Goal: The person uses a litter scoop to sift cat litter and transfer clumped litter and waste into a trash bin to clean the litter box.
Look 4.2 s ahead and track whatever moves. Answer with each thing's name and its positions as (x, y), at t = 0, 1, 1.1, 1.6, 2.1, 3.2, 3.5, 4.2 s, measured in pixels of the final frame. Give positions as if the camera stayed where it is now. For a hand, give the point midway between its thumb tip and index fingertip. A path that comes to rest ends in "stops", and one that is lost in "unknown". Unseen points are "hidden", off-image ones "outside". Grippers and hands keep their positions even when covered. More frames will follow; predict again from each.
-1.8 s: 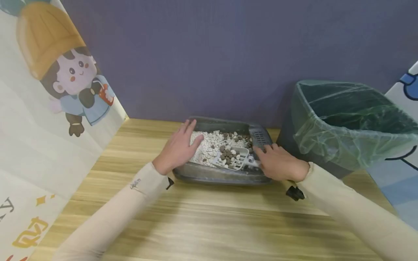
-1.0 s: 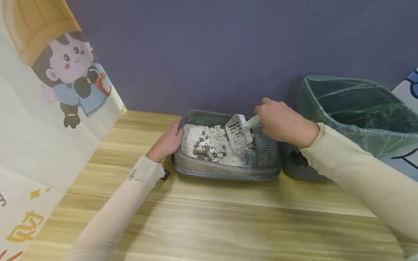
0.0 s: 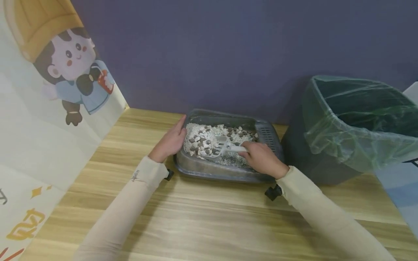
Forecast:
white slotted litter scoop: (224, 147) (224, 130) (223, 130) (223, 132) (228, 132) (225, 135) (231, 133) (238, 126)
right hand: (243, 155) (248, 144) (248, 144) (248, 144) (253, 142) (250, 144) (256, 138) (270, 133)

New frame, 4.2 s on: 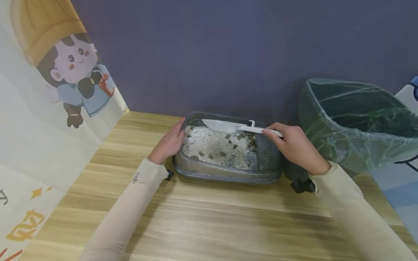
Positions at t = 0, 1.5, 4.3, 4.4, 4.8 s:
white slotted litter scoop: (235, 128) (226, 129) hidden (346, 75) (248, 132)
right hand: (266, 134) (252, 136) unknown

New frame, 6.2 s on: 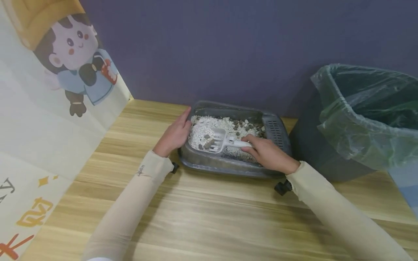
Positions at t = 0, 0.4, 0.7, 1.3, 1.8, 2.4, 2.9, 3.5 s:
white slotted litter scoop: (222, 142) (231, 124) (233, 125) (236, 127) (236, 126) (236, 131) (235, 133) hidden
right hand: (243, 147) (257, 140) (258, 141) (261, 139) (260, 141) stops

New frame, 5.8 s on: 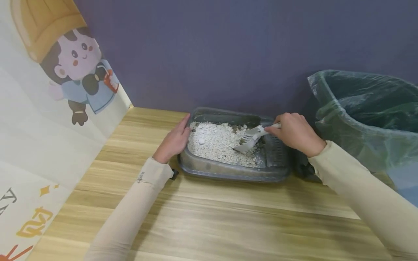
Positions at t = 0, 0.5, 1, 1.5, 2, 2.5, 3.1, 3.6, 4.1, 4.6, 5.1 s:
white slotted litter scoop: (252, 138) (238, 135) (225, 133) (233, 132) (233, 132) (233, 130) (235, 128) (237, 131) (233, 135) (238, 132) (239, 131)
right hand: (274, 135) (261, 136) (250, 137) (260, 146) (259, 147) (260, 148) (261, 148) (263, 145) (260, 149) (264, 144) (264, 144)

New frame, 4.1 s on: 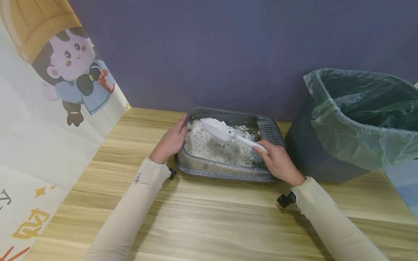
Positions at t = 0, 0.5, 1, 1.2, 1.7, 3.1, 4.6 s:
white slotted litter scoop: (229, 135) (235, 131) (236, 131) (235, 130) (236, 132) (238, 140) (237, 126)
right hand: (257, 148) (260, 144) (261, 143) (260, 144) (261, 144) (261, 143) (264, 140)

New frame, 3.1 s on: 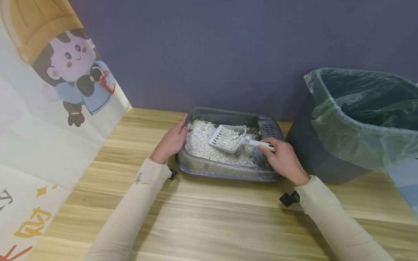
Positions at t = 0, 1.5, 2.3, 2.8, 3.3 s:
white slotted litter scoop: (238, 140) (237, 126) (241, 137) (240, 135) (244, 127)
right hand: (262, 143) (264, 140) (268, 141) (270, 141) (273, 140)

